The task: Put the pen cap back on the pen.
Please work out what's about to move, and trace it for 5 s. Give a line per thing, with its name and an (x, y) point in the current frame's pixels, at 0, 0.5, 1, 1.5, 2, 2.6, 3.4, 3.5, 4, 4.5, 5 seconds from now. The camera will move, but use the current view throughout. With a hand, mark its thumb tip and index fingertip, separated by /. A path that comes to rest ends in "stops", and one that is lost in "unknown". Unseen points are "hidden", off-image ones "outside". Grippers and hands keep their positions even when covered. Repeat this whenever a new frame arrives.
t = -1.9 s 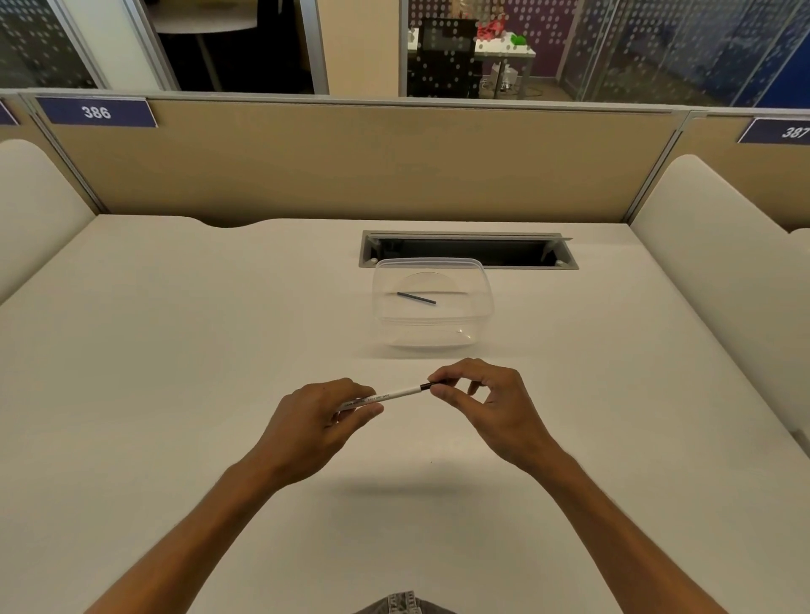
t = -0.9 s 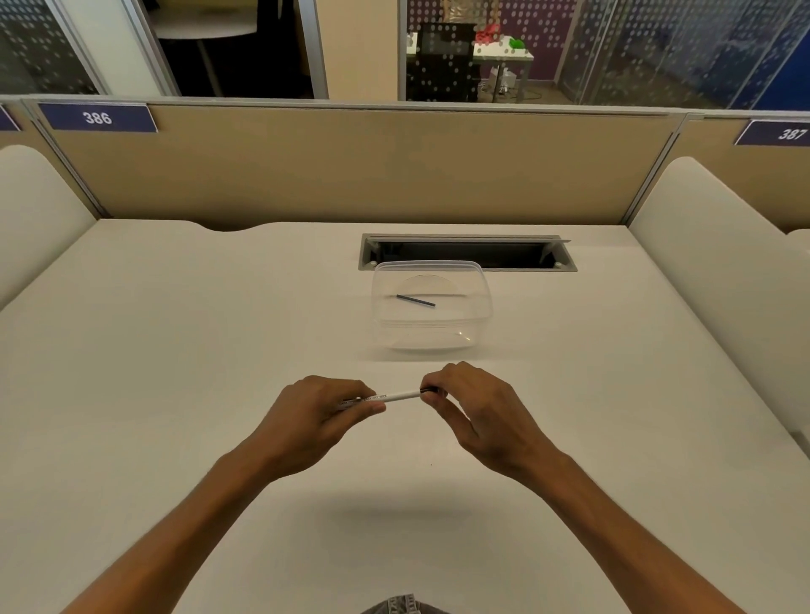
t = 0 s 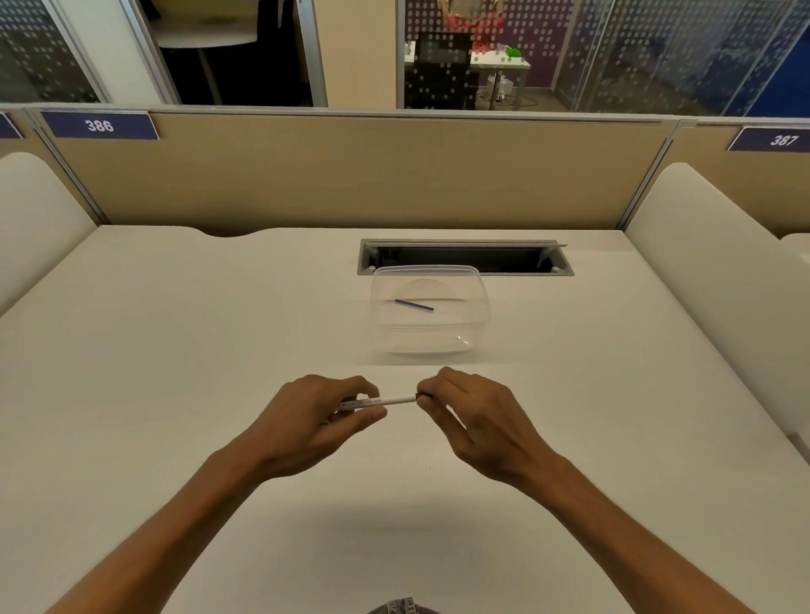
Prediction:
white pen with black cap: (362, 403) (362, 398) (362, 399) (362, 394) (360, 392) (366, 388) (377, 388) (376, 386) (381, 382) (382, 378) (379, 373)
left hand: (380, 408)/(373, 409) (384, 405)/(370, 403) (385, 401)/(380, 404) (383, 403)/(369, 400) (382, 395)/(377, 399) (387, 394)/(377, 398) (396, 393)/(383, 394) (396, 391)/(385, 396) (406, 391)/(394, 384) (407, 384)/(398, 384) (402, 386)/(388, 381)
right hand: (424, 396)/(422, 397) (428, 385)/(445, 421) (427, 394)/(431, 401) (427, 378)/(443, 418) (424, 384)/(431, 399) (430, 387)/(431, 393) (439, 381)/(441, 395) (438, 387)/(438, 387) (448, 370)/(468, 411) (450, 376)/(449, 378) (445, 364)/(468, 408)

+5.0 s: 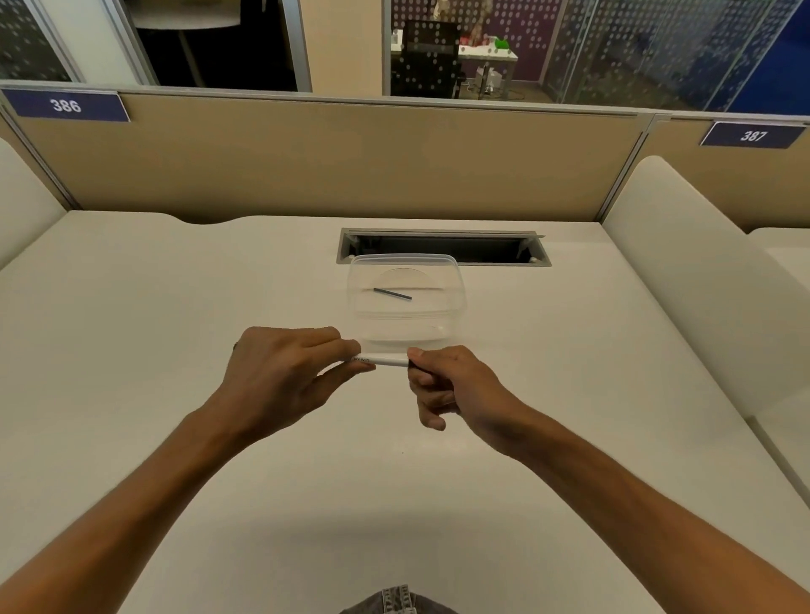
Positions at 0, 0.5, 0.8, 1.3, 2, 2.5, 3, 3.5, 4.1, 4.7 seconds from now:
white pen with black cap: (344, 356) (347, 366) (347, 371) (332, 361) (337, 371) (336, 367) (336, 365) (340, 366) stops
left hand: (367, 368)/(354, 364) (372, 371)/(359, 381) (380, 378)/(376, 383) (374, 374)/(365, 369) (377, 378)/(376, 376) (375, 380)/(367, 373) (376, 376)/(372, 369) (382, 375)/(374, 374) (385, 379)/(376, 373) (385, 374)/(380, 377)
right hand: (411, 347)/(431, 389) (408, 365)/(411, 361) (408, 365)/(411, 361) (407, 356)/(419, 394) (409, 369)/(414, 381) (408, 371)/(413, 385) (411, 358)/(422, 393) (415, 371)/(422, 379) (422, 354)/(438, 399) (415, 373)/(421, 376)

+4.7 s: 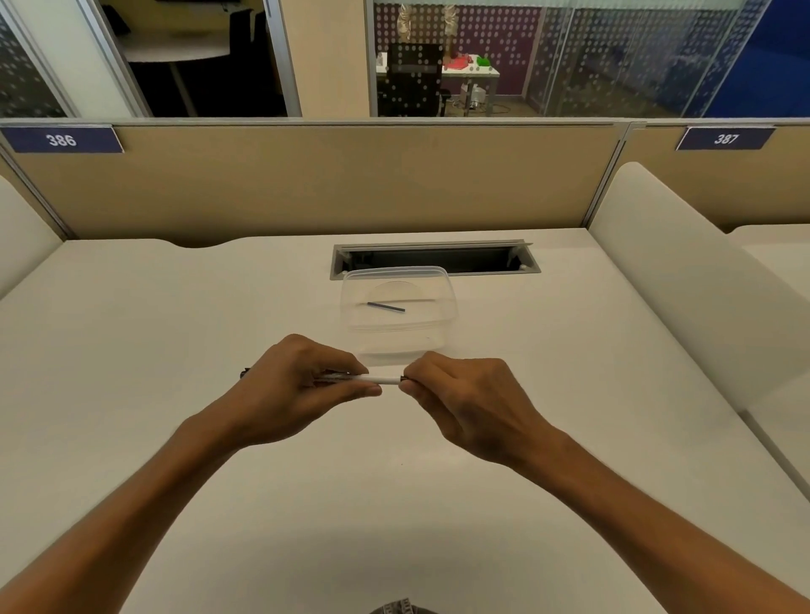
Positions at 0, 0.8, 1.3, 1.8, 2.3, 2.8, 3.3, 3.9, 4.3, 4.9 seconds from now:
left hand: (376, 384)/(373, 388) (381, 384)/(376, 379) (383, 384)/(374, 372) (380, 376)/(383, 373) (376, 376)/(369, 370) (386, 382)/(380, 383) (380, 380)/(366, 371) (374, 382)/(370, 375) (372, 382)/(360, 378) (377, 385)/(371, 379)
right hand: (406, 382)/(413, 385) (413, 376)/(418, 382) (418, 359)/(438, 398) (415, 368)/(420, 368) (417, 353)/(426, 399) (416, 366)/(423, 388) (417, 364)/(432, 396) (408, 366)/(423, 397) (406, 361)/(416, 396) (403, 376)/(415, 395)

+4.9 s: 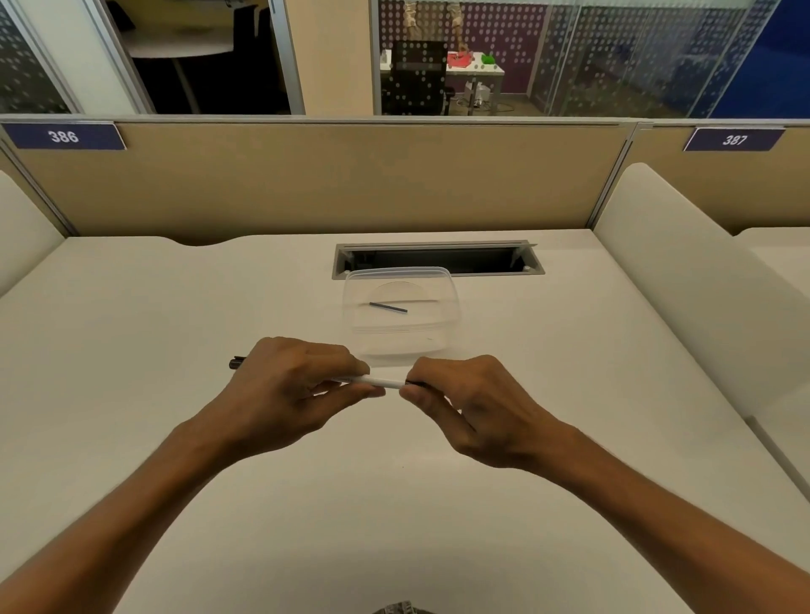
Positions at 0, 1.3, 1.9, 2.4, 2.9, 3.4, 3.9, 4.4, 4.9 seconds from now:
white pen with black cap: (334, 376) (334, 361) (330, 365) (334, 369) (333, 372) (334, 371) (334, 369) (337, 383) (354, 385)
right hand: (405, 382)/(417, 401) (413, 361)/(418, 388) (415, 364)/(439, 406) (408, 382)/(419, 386) (414, 368)/(439, 409) (413, 377)/(425, 399) (413, 369)/(423, 403) (416, 381)/(432, 414) (421, 394)/(420, 397)

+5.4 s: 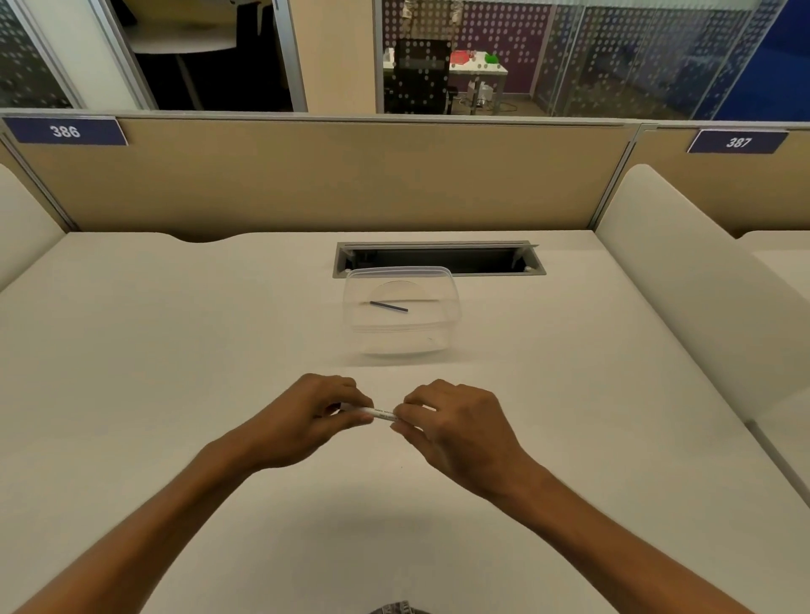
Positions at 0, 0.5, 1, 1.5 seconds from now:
white pen with black cap: (372, 411) (409, 416) (403, 419) (404, 427)
left hand: (372, 413)/(378, 419) (343, 426)/(323, 393) (331, 439)/(313, 404) (332, 441)/(313, 407)
right hand: (397, 430)/(403, 424) (410, 417)/(413, 421) (403, 424)/(413, 434) (396, 418)/(417, 439)

